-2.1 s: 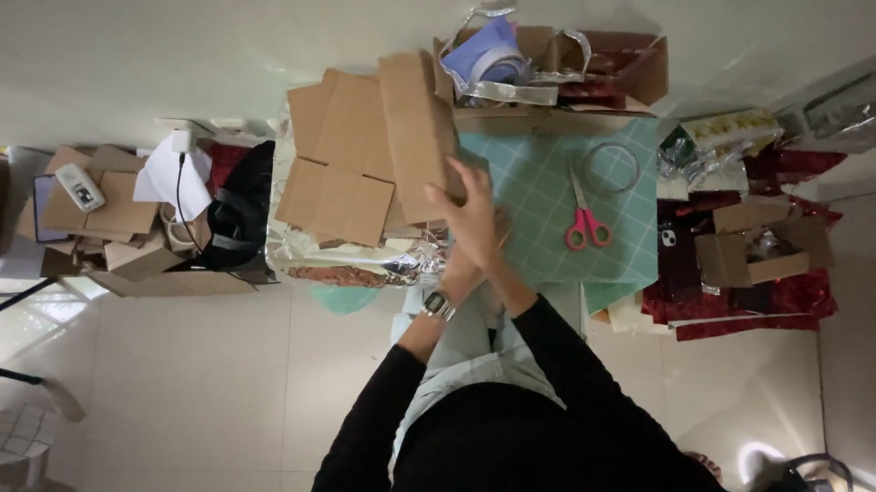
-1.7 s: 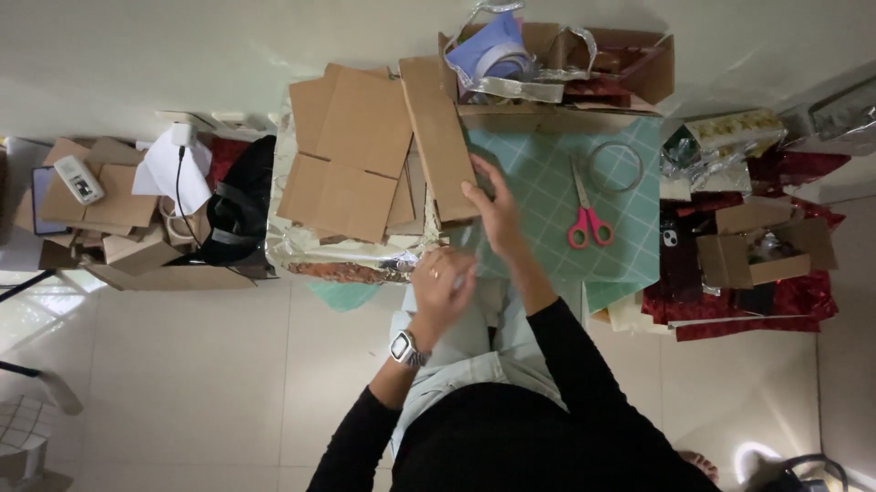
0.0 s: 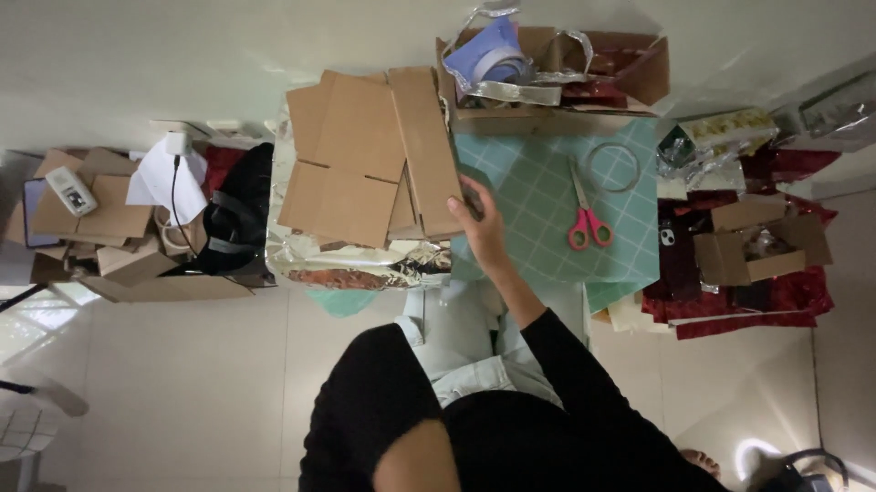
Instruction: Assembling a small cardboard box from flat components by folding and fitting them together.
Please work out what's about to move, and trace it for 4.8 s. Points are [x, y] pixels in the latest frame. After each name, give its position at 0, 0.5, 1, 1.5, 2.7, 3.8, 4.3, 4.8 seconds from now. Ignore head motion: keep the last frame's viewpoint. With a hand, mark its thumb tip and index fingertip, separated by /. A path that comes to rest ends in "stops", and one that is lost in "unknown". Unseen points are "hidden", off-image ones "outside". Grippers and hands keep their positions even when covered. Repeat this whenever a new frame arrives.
long narrow cardboard box: [426, 150] [420, 143] [389, 146] [369, 143] [376, 136] [411, 137] [419, 135] [429, 132]
foldable brown cardboard box blank: [304, 123] [304, 123] [300, 153] [305, 164] [305, 164] [321, 160] [324, 161] [309, 169]
flat slotted cardboard blank: [348, 167] [348, 167] [339, 175] [328, 177] [350, 183] [365, 172] [378, 179] [398, 181]
right hand: [442, 203]/[455, 178] [448, 186]/[453, 166] [407, 200]/[430, 164] [451, 200]/[455, 175] [396, 211]/[418, 155] [435, 196]/[446, 170] [452, 190]/[462, 166] [467, 192]/[472, 169]

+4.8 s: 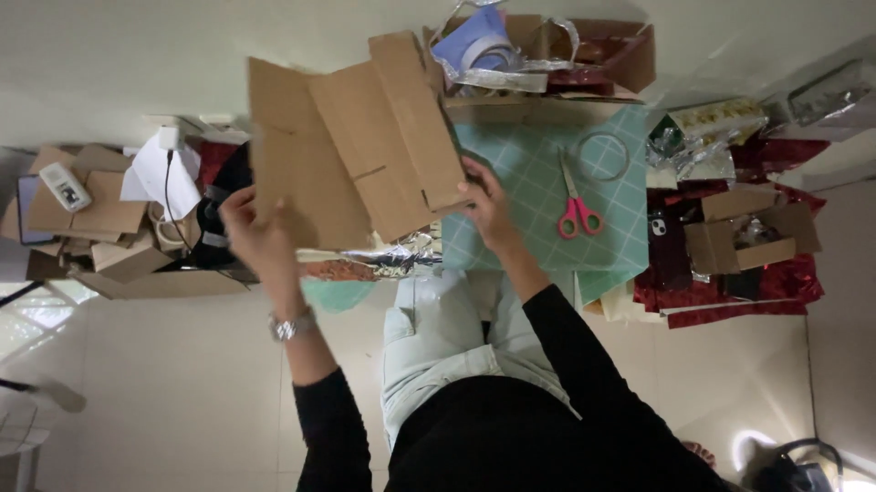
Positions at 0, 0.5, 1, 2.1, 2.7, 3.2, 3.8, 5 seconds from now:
long narrow cardboard box: [418, 122] [396, 132] [383, 132] stops
foldable brown cardboard box blank: [298, 157] [246, 164] [437, 183] [501, 204] [504, 201] [504, 203] [500, 202] [564, 215]
flat slotted cardboard blank: [372, 157] [399, 149] stops
left hand: [283, 201]/[250, 194] [227, 278]/[189, 269] [385, 262]/[357, 247] [451, 246]/[444, 232] [458, 248]/[449, 224] [472, 256]/[471, 237] [479, 242]/[447, 211] [513, 254]/[516, 221]
right hand: [456, 180]/[461, 159] [432, 192]/[438, 164] [519, 202]/[492, 189] [519, 224]/[534, 199] [510, 236]/[523, 207] [505, 231]/[516, 208] [525, 219]/[541, 201] [586, 218]/[581, 203]

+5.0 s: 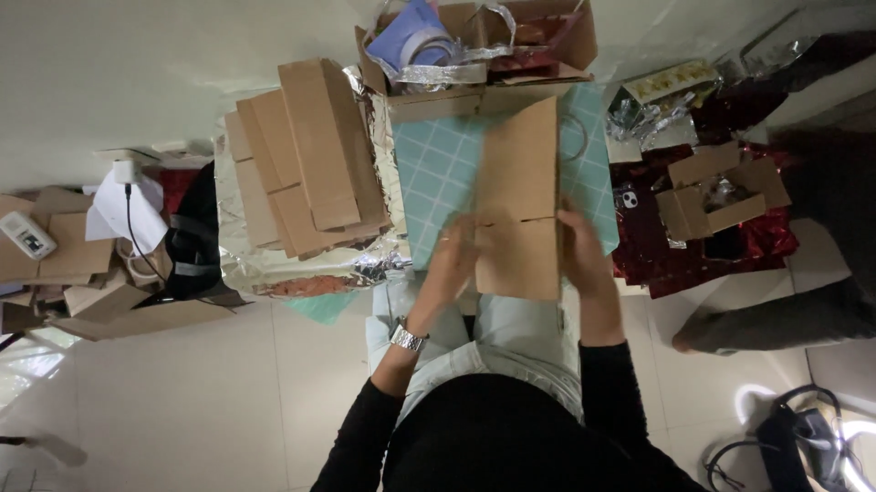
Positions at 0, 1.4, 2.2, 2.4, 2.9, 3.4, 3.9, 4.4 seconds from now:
foldable brown cardboard box blank: [519, 205] [486, 191] [468, 205] [469, 206] [470, 189] [473, 216] [470, 195] [459, 188]
left hand: [479, 249]/[478, 215] [414, 231]/[407, 201] [429, 226]/[422, 218] [427, 225]/[416, 218] [438, 219]/[440, 193] [442, 213]/[450, 193] [432, 191]/[412, 170] [431, 180]/[424, 156]
right hand: [541, 206]/[537, 190] [524, 195]/[537, 168] [510, 212]/[523, 185] [513, 211]/[528, 186] [535, 211]/[540, 191] [526, 215]/[516, 192] [516, 215]/[506, 211] [498, 216]/[501, 179]

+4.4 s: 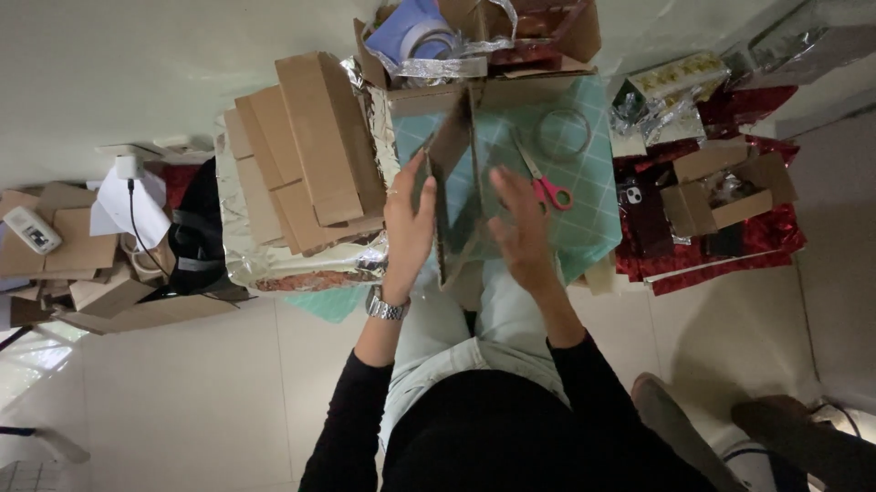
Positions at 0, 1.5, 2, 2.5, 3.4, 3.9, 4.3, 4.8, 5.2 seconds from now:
left hand: [428, 178]/[422, 153] [442, 236]/[459, 206] [436, 250]/[426, 193] [419, 203]/[419, 177] [403, 151]/[417, 138] [417, 178]/[424, 161] [577, 316]/[566, 287] [559, 249]/[553, 261] [475, 194]/[448, 155]
right hand: [496, 214]/[500, 176] [456, 242]/[461, 242] [435, 256]/[449, 247] [458, 243]/[467, 219] [357, 281]/[367, 280] [386, 236]/[400, 239] [574, 138]/[574, 145] [543, 167]/[545, 165] [497, 179]/[514, 146]

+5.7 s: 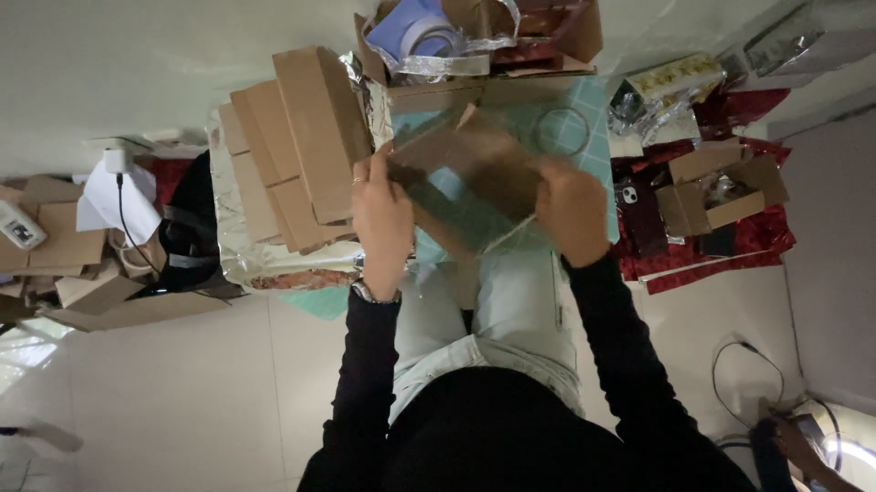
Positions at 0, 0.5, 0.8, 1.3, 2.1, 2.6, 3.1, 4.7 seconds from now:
foldable brown cardboard box blank: [465, 182] [494, 205] [492, 204] [491, 199] [483, 196] [480, 181] [464, 190] [499, 200]
left hand: [396, 193]/[396, 149] [431, 244]/[388, 162] [447, 229]/[416, 127] [407, 209]/[436, 162] [391, 265]/[416, 229] [449, 234]/[418, 185] [416, 217]/[404, 217] [381, 201]/[445, 176]
right hand: [540, 183]/[526, 167] [567, 226]/[581, 192] [513, 248]/[552, 219] [503, 247]/[574, 166] [498, 183]/[574, 125] [544, 168]/[559, 127] [516, 189]/[560, 140] [578, 183]/[564, 144]

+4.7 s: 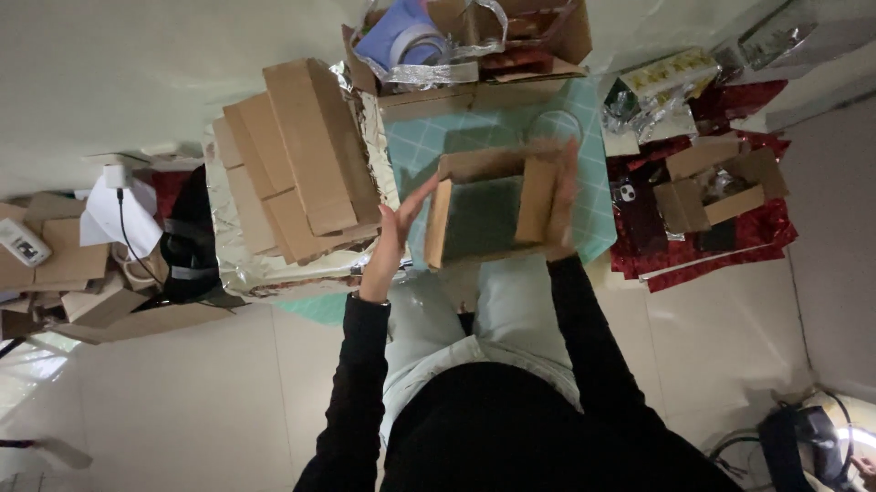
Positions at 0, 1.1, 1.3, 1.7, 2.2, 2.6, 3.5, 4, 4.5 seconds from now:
foldable brown cardboard box blank: [490, 205] [471, 186] stops
left hand: [372, 211]/[435, 182] [440, 261]/[414, 191] [385, 230]/[388, 158] [435, 180]/[398, 124] [438, 180]/[415, 135] [440, 184]/[419, 140] [437, 177]/[408, 136] [426, 172]/[413, 144] [429, 173]/[412, 139]
right hand: [571, 183]/[555, 145] [560, 134]/[547, 118] [546, 134]/[517, 119] [526, 167]/[544, 123] [518, 186]/[514, 163] [519, 174]/[514, 154] [499, 164]/[509, 128] [514, 140]/[511, 129] [480, 189]/[501, 148]

